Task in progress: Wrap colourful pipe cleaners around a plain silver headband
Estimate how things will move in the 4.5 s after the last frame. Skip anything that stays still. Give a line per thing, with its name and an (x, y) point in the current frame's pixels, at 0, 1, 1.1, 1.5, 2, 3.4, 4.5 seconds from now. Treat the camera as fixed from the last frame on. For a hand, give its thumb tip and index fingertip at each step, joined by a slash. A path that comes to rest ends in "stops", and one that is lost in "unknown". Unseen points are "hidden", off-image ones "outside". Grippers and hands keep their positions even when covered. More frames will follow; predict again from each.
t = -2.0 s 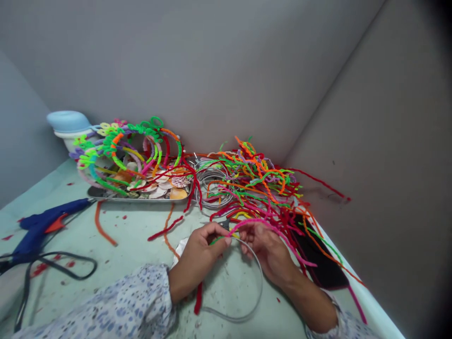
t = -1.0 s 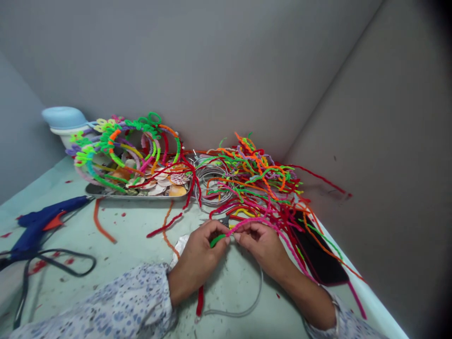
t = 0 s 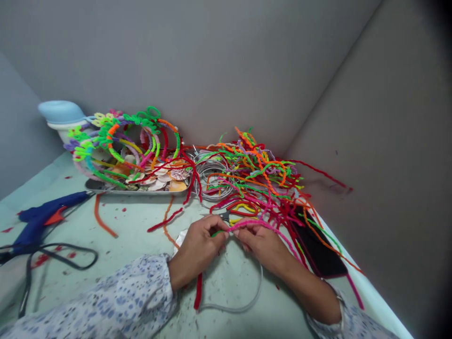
silver headband partly wrapped in red and green: (261, 267) (265, 261) (262, 255) (259, 237) (270, 240) (271, 244) (271, 246)
pink pipe cleaner: (267, 225) (268, 221) (265, 218) (271, 210) (273, 218) (271, 224) (278, 239)
left hand: (228, 234)/(231, 234) (231, 230)/(232, 230) (230, 228)/(230, 226) (230, 226)/(229, 224) (238, 232)/(233, 228) (234, 225)/(233, 234) (234, 227)/(230, 239)
right hand: (237, 231)/(241, 243) (238, 228)/(241, 239) (240, 221)/(237, 230) (237, 223)/(234, 216) (241, 223)/(237, 224) (240, 229)/(235, 237) (238, 228)/(236, 239)

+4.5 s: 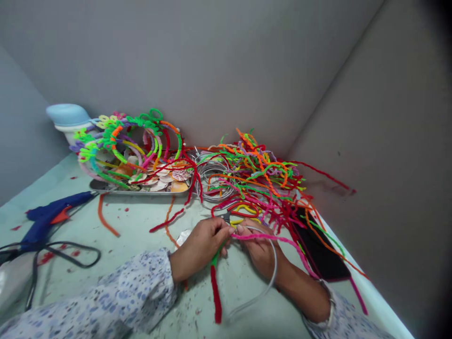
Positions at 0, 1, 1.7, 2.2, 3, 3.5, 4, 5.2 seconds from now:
silver headband partly wrapped in red and green: (272, 246) (270, 245) (269, 244) (268, 248) (267, 245) (267, 247) (258, 234) (253, 233)
pink pipe cleaner: (279, 239) (277, 237) (272, 231) (265, 227) (280, 242) (282, 236) (263, 225) (247, 217)
left hand: (235, 227)/(231, 239) (233, 228)/(229, 239) (231, 230)/(229, 239) (229, 235)/(226, 241) (228, 230)/(228, 237) (229, 231)/(228, 239) (232, 233)/(230, 239) (230, 225)/(227, 229)
right hand: (239, 228)/(237, 239) (241, 227)/(243, 241) (240, 226)/(245, 241) (239, 231)/(242, 243) (237, 228)/(234, 228) (236, 233)/(234, 234) (235, 235)/(233, 235) (243, 222)/(239, 220)

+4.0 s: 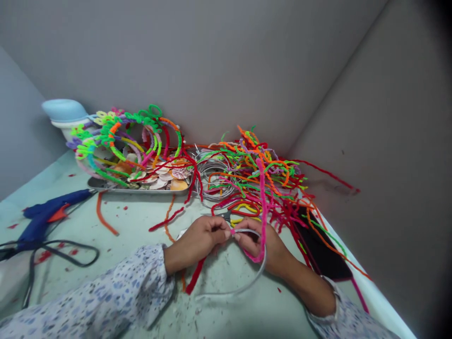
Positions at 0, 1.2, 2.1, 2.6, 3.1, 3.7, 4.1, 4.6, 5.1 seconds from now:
silver headband partly wrapped in red and green: (258, 235) (254, 234) (257, 234) (264, 238) (255, 237) (240, 236) (266, 240) (261, 259) (260, 261)
pink pipe cleaner: (264, 226) (248, 218) (266, 187) (269, 207) (271, 204) (273, 201) (261, 180) (280, 214) (275, 217)
left hand: (232, 234)/(231, 241) (230, 226)/(228, 230) (230, 219)/(228, 225) (234, 228)/(231, 236) (234, 234)/(233, 238) (237, 237)/(234, 243) (228, 222)/(230, 227) (229, 230)/(234, 236) (230, 228)/(232, 239)
right hand: (235, 236)/(233, 236) (244, 223)/(239, 220) (244, 223)/(240, 218) (241, 228)/(233, 223) (243, 232)/(234, 230) (244, 234)/(234, 233) (251, 218)/(240, 226) (239, 229)/(236, 233) (238, 229)/(237, 233)

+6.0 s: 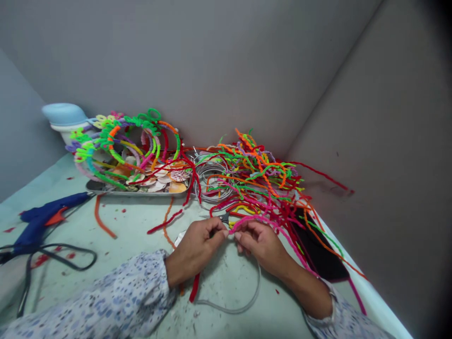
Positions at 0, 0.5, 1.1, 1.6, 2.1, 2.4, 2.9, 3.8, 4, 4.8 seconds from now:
silver headband partly wrapped in red and green: (258, 266) (257, 266) (255, 267) (254, 267) (256, 268) (253, 270) (253, 273) (254, 261) stops
pink pipe cleaner: (270, 223) (275, 235) (274, 233) (274, 237) (275, 236) (275, 237) (279, 255) (275, 251) (276, 251) (278, 255)
left hand: (227, 231)/(226, 241) (226, 231)/(227, 240) (228, 234)/(235, 236) (226, 233)/(233, 239) (226, 231)/(232, 234) (225, 230)/(229, 237) (225, 230)/(227, 239) (230, 233)/(232, 238) (229, 232)/(232, 233) (230, 237)/(233, 241)

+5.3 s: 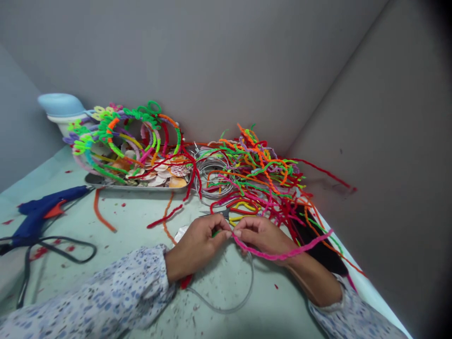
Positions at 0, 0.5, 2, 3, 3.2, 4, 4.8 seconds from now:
silver headband partly wrapped in red and green: (252, 262) (253, 262) (255, 270) (254, 273) (254, 274) (257, 240) (258, 249)
pink pipe cleaner: (281, 257) (282, 256) (298, 287) (288, 295) (285, 296) (291, 241) (277, 279)
left hand: (229, 232)/(232, 236) (229, 232)/(233, 235) (230, 229)/(229, 234) (229, 229)/(228, 232) (229, 229)/(228, 233) (227, 218)/(223, 222) (231, 223)/(227, 228)
right hand: (233, 232)/(237, 238) (234, 233)/(236, 238) (237, 234)/(232, 235) (235, 234)/(235, 236) (235, 234)/(236, 236) (234, 224)/(232, 221) (238, 231)/(231, 227)

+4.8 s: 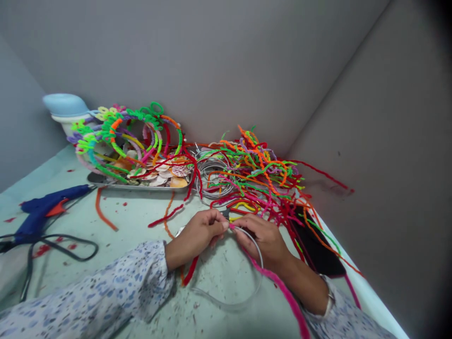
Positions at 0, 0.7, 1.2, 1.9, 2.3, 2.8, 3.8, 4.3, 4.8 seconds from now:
silver headband partly wrapped in red and green: (258, 249) (257, 250) (254, 251) (258, 249) (257, 251) (254, 249) (246, 232) (254, 237) (254, 239)
pink pipe cleaner: (275, 279) (252, 288) (253, 285) (257, 288) (254, 284) (251, 281) (246, 237) (271, 189) (318, 250)
left hand: (231, 223)/(227, 228) (232, 225)/(227, 229) (232, 228)/(226, 231) (234, 227)/(226, 232) (234, 229)/(224, 234) (234, 228)/(227, 233) (229, 213)/(224, 224) (232, 217)/(225, 228) (231, 217)/(226, 228)
right hand: (238, 231)/(231, 227) (239, 233)/(231, 229) (238, 234)/(230, 230) (237, 236)/(229, 234) (237, 237)/(228, 236) (239, 235)/(231, 231) (255, 210)/(250, 204) (261, 198)/(247, 199) (235, 223)/(230, 219)

